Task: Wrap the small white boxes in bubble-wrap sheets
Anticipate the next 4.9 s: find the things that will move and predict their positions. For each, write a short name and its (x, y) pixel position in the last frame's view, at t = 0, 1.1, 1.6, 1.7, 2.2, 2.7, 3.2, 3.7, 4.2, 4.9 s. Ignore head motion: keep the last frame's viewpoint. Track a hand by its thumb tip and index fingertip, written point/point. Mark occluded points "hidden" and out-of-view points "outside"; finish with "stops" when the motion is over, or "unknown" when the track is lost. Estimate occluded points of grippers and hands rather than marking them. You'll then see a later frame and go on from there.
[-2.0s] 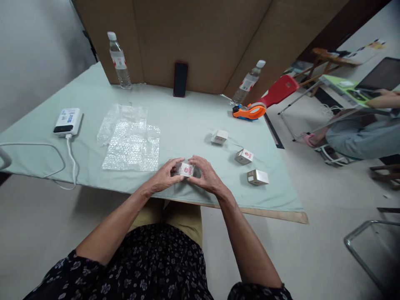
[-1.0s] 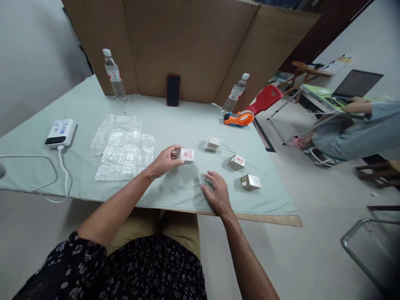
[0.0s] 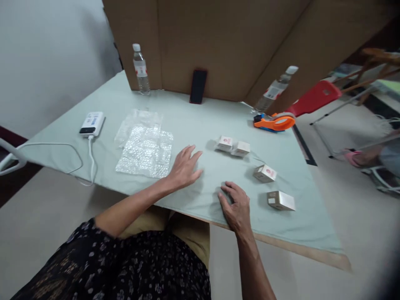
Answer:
small white box with red logo: (281, 201) (281, 201) (281, 201) (281, 201) (231, 180) (182, 164) (182, 165) (181, 170) (184, 164) (183, 166)
clear bubble-wrap sheet: (146, 152) (159, 159) (179, 163) (181, 165) (181, 165) (181, 165) (181, 165) (181, 165) (181, 165) (181, 157)
left hand: (198, 168)/(201, 150) (144, 184)/(146, 176) (170, 191)/(172, 185) (170, 192)/(173, 187) (172, 194)/(173, 187) (173, 194)/(174, 187) (172, 194)/(174, 187) (173, 194)/(173, 187) (171, 194)/(173, 184) (167, 176)/(171, 178)
right hand: (219, 192)/(219, 187) (179, 168)/(178, 158) (219, 183)/(221, 178) (248, 191)/(252, 186) (227, 184)/(238, 170) (190, 173)/(190, 155) (182, 170)/(192, 157) (182, 164)/(184, 163) (182, 169)/(185, 159) (182, 171)/(183, 158)

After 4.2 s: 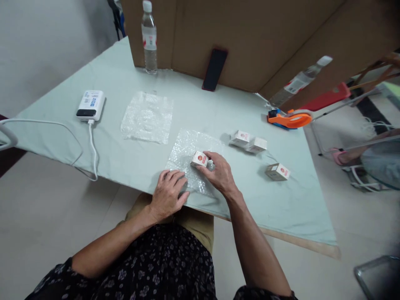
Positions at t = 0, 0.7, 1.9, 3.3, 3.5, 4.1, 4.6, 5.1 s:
small white box with red logo: (199, 160) (198, 162) (199, 170) (186, 169) (186, 170) (188, 171) (197, 173) (202, 175)
clear bubble-wrap sheet: (196, 160) (196, 152) (200, 156) (195, 156) (195, 156) (201, 156) (206, 155) (207, 164)
left hand: (186, 191)/(189, 181) (184, 173)/(187, 175) (196, 170)/(194, 170) (174, 164)/(176, 157) (175, 164)/(167, 156) (184, 165)/(181, 166) (190, 173)/(197, 174) (195, 174)/(199, 174)
right hand: (198, 165)/(200, 154) (197, 167)/(198, 154) (201, 170)/(202, 174) (196, 175)/(192, 172) (195, 174)/(193, 172) (194, 174)/(193, 171) (204, 178)/(197, 173) (225, 180)/(230, 172)

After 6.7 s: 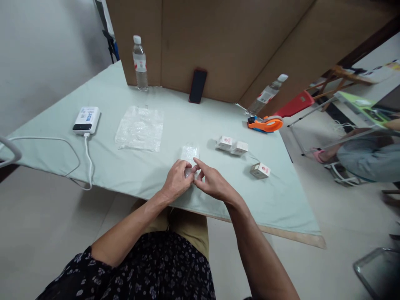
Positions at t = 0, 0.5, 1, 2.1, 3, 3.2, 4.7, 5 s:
clear bubble-wrap sheet: (189, 158) (191, 156) (191, 160) (193, 171) (191, 178) stops
left hand: (191, 172)/(191, 171) (192, 175)/(199, 167) (191, 175)/(198, 172) (188, 170)/(189, 166) (189, 185)/(190, 164) (189, 185)/(190, 164) (191, 181)/(190, 163) (188, 186)/(189, 162)
right hand: (196, 180)/(189, 159) (199, 166)/(194, 155) (193, 157)/(195, 155) (192, 178)/(191, 167) (192, 185)/(193, 177) (190, 181)/(189, 176) (190, 189)/(199, 163) (190, 187)/(198, 165)

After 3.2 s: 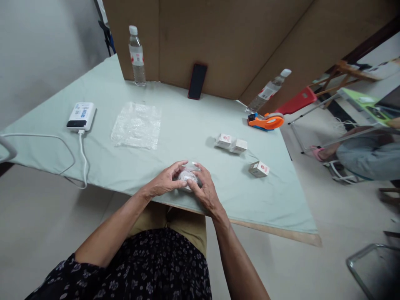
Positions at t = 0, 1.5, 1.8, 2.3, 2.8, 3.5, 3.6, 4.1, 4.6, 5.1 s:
small white box with red logo: (188, 178) (190, 179) (189, 178) (189, 181) (190, 179) (190, 177) (191, 176) (189, 176) (190, 173) (193, 158)
clear bubble-wrap sheet: (189, 176) (190, 177) (190, 177) (189, 180) (190, 179) (190, 177) (191, 176) (189, 176) (189, 173) (192, 159)
left hand: (187, 184)/(188, 163) (188, 180)/(189, 162) (186, 185)/(187, 161) (187, 183)/(188, 160) (189, 179)/(189, 161) (187, 172)/(188, 161) (187, 171)/(187, 161) (187, 168)/(187, 160) (184, 181)/(191, 160) (188, 165)/(193, 154)
right hand: (188, 180)/(188, 175) (188, 188)/(198, 161) (188, 186)/(196, 163) (194, 165)/(196, 155) (195, 172)/(191, 167) (189, 184)/(191, 165) (189, 182)/(192, 162) (189, 181)/(189, 168) (189, 180)/(190, 166) (222, 188)/(225, 176)

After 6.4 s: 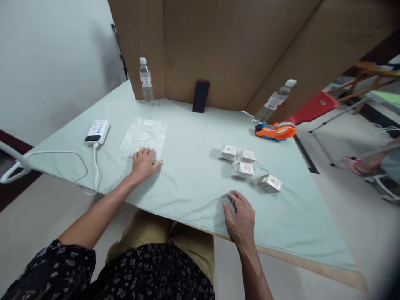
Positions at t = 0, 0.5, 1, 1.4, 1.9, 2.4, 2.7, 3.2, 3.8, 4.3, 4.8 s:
small white box with red logo: (269, 183) (269, 183) (270, 184) (287, 197) (192, 171) (187, 178) (187, 177) (190, 178) (186, 185) (176, 182) (174, 182)
clear bubble-wrap sheet: (144, 137) (183, 170) (185, 171) (187, 176) (185, 179) (185, 179) (185, 177) (190, 164) (190, 174) (186, 171) (185, 169)
left hand: (159, 161)/(157, 152) (198, 215)/(199, 196) (179, 187)/(181, 174) (178, 198)/(184, 185) (173, 204)/(176, 190) (164, 205)/(176, 189) (172, 196)/(176, 196) (185, 174)/(183, 175) (182, 181)/(181, 180) (166, 175)/(169, 169) (167, 178)/(160, 180)
right hand: (226, 202)/(227, 195) (230, 203)/(228, 197) (266, 189)/(281, 179) (278, 195)/(294, 193) (190, 179)/(195, 165) (187, 184)/(188, 171) (188, 185)/(190, 170) (194, 176)/(197, 179) (206, 182)/(205, 179) (182, 191)/(180, 183) (180, 189)/(179, 183)

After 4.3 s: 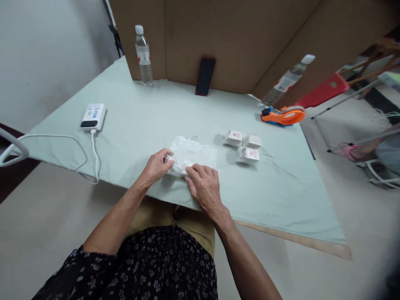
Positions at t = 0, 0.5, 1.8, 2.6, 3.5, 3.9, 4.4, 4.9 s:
small white box with red logo: (180, 168) (178, 169) (193, 173) (193, 174) (192, 171) (190, 168) (192, 173) (192, 173)
clear bubble-wrap sheet: (191, 157) (189, 155) (200, 162) (200, 163) (193, 157) (193, 155) (194, 160) (193, 158)
left hand: (170, 161)/(172, 156) (171, 165)/(163, 166) (188, 170)/(190, 166) (190, 172)/(191, 167) (192, 173)/(193, 171) (193, 169)/(191, 159) (189, 171)/(191, 162) (189, 171)/(194, 164)
right hand: (187, 177)/(185, 170) (185, 175)/(183, 169) (211, 178)/(211, 171) (208, 175)/(217, 170) (195, 169)/(195, 160) (196, 173)/(189, 154) (204, 163)/(206, 152) (203, 157)/(204, 150)

